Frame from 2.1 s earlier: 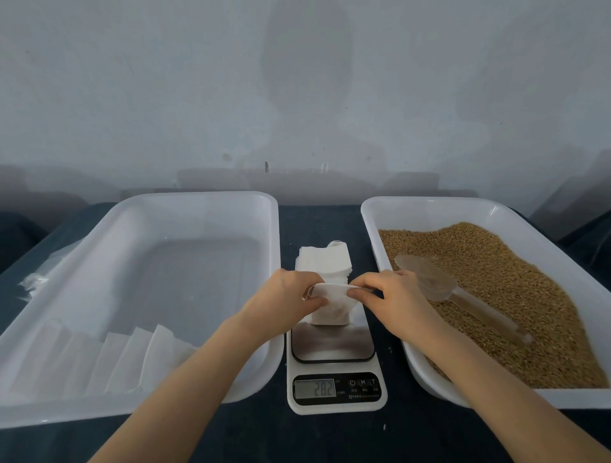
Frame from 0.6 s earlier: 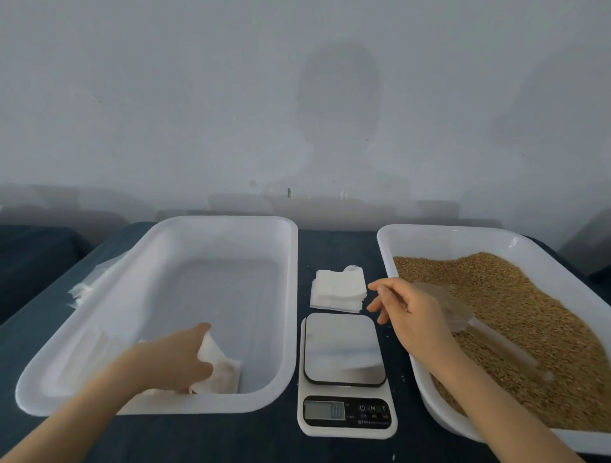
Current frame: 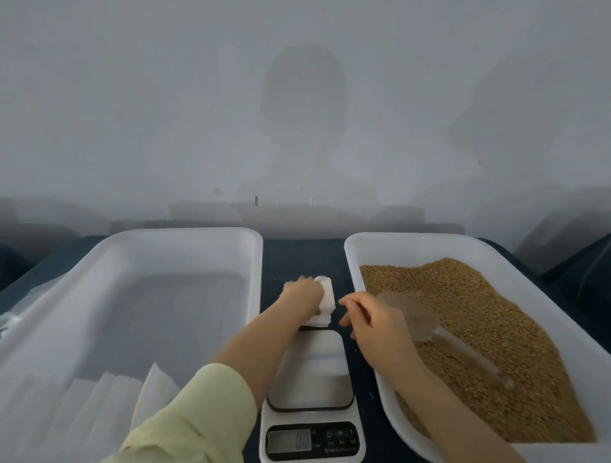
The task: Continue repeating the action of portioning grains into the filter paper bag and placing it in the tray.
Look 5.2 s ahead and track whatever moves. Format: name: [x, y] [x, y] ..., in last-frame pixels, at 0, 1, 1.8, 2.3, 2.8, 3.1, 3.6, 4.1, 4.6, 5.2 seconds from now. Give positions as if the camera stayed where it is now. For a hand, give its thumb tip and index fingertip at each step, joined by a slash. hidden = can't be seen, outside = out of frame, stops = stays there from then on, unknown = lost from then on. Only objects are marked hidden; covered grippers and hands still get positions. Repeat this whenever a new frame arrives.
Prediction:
white filter paper bag: [322, 294] [304, 311] [343, 295] [329, 295] [311, 327] [316, 321] [319, 319] [319, 315] [323, 311] [317, 304]
left hand: [310, 305]/[307, 292] [308, 305]/[318, 308] [309, 297]/[318, 303] [316, 303]/[318, 311] [316, 307]/[323, 311] [326, 314]/[328, 322] [318, 309]/[324, 312] [332, 324]/[326, 329] [323, 306]/[314, 317] [336, 325]/[324, 304]
right hand: [348, 302]/[337, 304] [315, 329]/[310, 316] [370, 285]/[357, 287] [360, 288]/[372, 273] [324, 316]/[316, 301] [323, 318]/[317, 304] [331, 311]/[324, 302] [318, 313]/[313, 314] [337, 310]/[342, 307] [335, 310]/[326, 314]

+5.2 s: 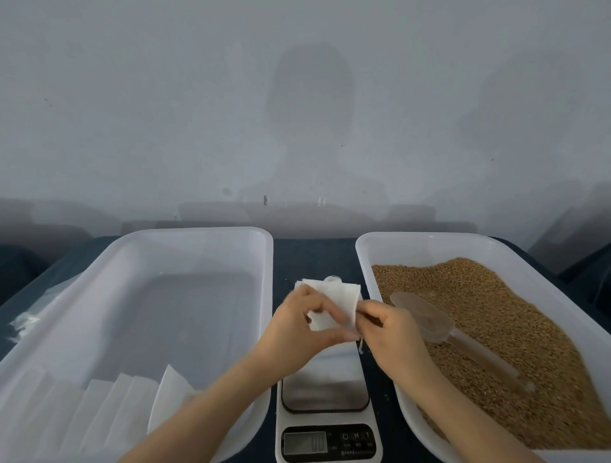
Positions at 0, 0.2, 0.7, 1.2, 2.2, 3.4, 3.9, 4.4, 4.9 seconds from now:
white filter paper bag: [333, 305] [338, 302] [343, 308] [347, 323] [332, 339] [333, 342] [331, 340] [332, 340] [325, 340]
clear plastic scoop: [450, 332] [450, 332] [450, 332] [450, 332] [433, 324] [412, 309] [433, 312] [418, 307] [411, 316]
left hand: [353, 326]/[340, 306] [323, 297]/[307, 273] [324, 297]/[313, 279] [361, 351]/[357, 295] [354, 359]/[348, 310] [354, 361]/[349, 313] [356, 354]/[345, 311] [355, 355]/[340, 309] [355, 351]/[344, 313]
right hand: [351, 311]/[341, 315] [355, 306]/[344, 302] [352, 301]/[346, 316] [343, 321]/[337, 323] [425, 326]/[440, 326] [392, 305]/[403, 316] [428, 330]/[433, 307] [426, 323]/[419, 302] [418, 322]/[406, 296]

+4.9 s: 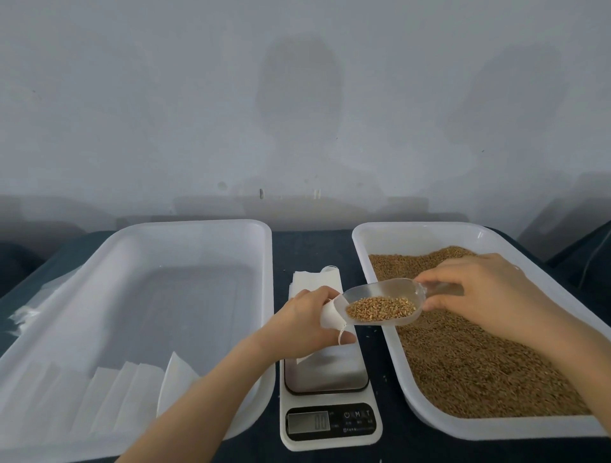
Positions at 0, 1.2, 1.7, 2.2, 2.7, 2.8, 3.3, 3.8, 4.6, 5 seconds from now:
white filter paper bag: [326, 326] [326, 339] [334, 339] stops
clear plastic scoop: [409, 298] [397, 275] [387, 269] [408, 251] [407, 266] [411, 278] [399, 300] [405, 303] [419, 290] [407, 282]
right hand: [416, 304]/[404, 280] [388, 271]/[380, 257] [417, 269]/[406, 270] [406, 259]/[425, 248] [404, 280]/[411, 272] [411, 293]/[419, 277] [401, 311]/[403, 294] [388, 298]/[413, 294] [426, 299]/[415, 279] [407, 281]/[394, 260]

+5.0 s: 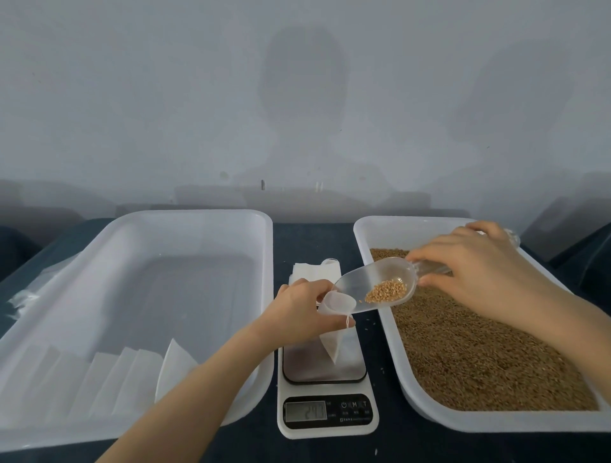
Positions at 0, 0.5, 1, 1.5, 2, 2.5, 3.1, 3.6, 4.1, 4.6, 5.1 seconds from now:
white filter paper bag: [334, 327] [332, 329] [334, 328] [332, 331] [333, 331] [333, 331] [333, 331] [332, 332] [345, 315] [327, 324] [325, 326]
clear plastic scoop: [409, 275] [402, 270] [395, 265] [387, 264] [395, 258] [416, 285] [395, 287] [413, 298] stops
left hand: [353, 321]/[340, 297] [355, 316]/[345, 295] [358, 318]/[344, 296] [357, 321]/[344, 294] [356, 320]/[343, 296] [356, 319]/[343, 297] [356, 319]/[343, 296] [352, 324]/[340, 296] [324, 301]/[319, 299] [307, 308]/[311, 303] [309, 305]/[311, 300]
right hand: [409, 274]/[396, 252] [401, 263]/[387, 245] [399, 267]/[384, 254] [433, 247]/[402, 243] [429, 248]/[406, 237] [415, 292]/[433, 283] [375, 285]/[374, 273] [334, 316]/[340, 317] [358, 292]/[352, 278] [347, 306]/[340, 293] [349, 304]/[341, 293]

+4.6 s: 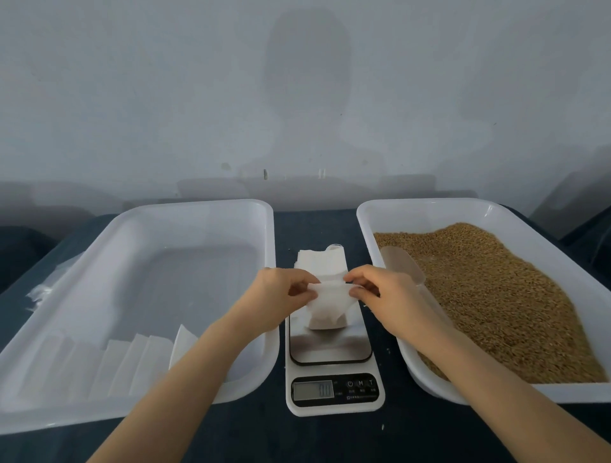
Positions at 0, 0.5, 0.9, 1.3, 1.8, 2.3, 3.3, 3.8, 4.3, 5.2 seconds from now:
white filter paper bag: [330, 305] [328, 307] [327, 307] [327, 308] [327, 308] [327, 308] [238, 295] [212, 359] [204, 341] [204, 341]
white filter paper bag: hidden hidden hidden hidden hidden hidden [319, 267] [319, 267] [336, 261] [332, 236]
left hand: [311, 292]/[316, 287] [313, 289]/[316, 284] [313, 288]/[315, 284] [314, 289]/[315, 283] [313, 290]/[316, 286] [313, 290]/[316, 286] [235, 274]/[235, 290] [215, 336]/[204, 307] [331, 261]/[330, 253] [325, 226]/[319, 229]
right hand: [351, 288]/[343, 276] [353, 287]/[345, 276] [352, 287]/[345, 276] [352, 287]/[344, 277] [353, 287]/[345, 276] [353, 287]/[345, 276] [356, 282]/[346, 270] [362, 279]/[349, 268] [367, 269]/[353, 261] [365, 269]/[353, 262]

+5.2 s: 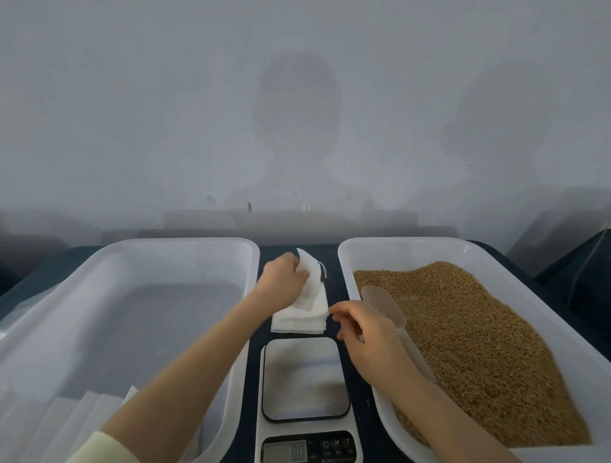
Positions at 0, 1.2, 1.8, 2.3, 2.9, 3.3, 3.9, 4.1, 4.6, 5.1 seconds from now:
white filter paper bag: [309, 278] [318, 307] [303, 307] [288, 324] [304, 329] [293, 327] [305, 319] [304, 321] [310, 346] [309, 352]
left hand: [303, 267]/[298, 269] [290, 284]/[306, 306] [303, 321]/[297, 334] [306, 322]/[302, 340] [316, 326]/[306, 346] [319, 339]/[308, 351] [277, 302]/[278, 305] [273, 298]/[277, 316] [330, 371]/[323, 325] [327, 353]/[319, 321]
right hand: [341, 316]/[329, 308] [342, 301]/[337, 303] [314, 316]/[322, 303] [297, 338]/[292, 323] [320, 326]/[314, 315] [316, 339]/[305, 341] [319, 318]/[313, 324] [314, 317]/[312, 329] [319, 340]/[313, 349] [331, 311]/[319, 321]

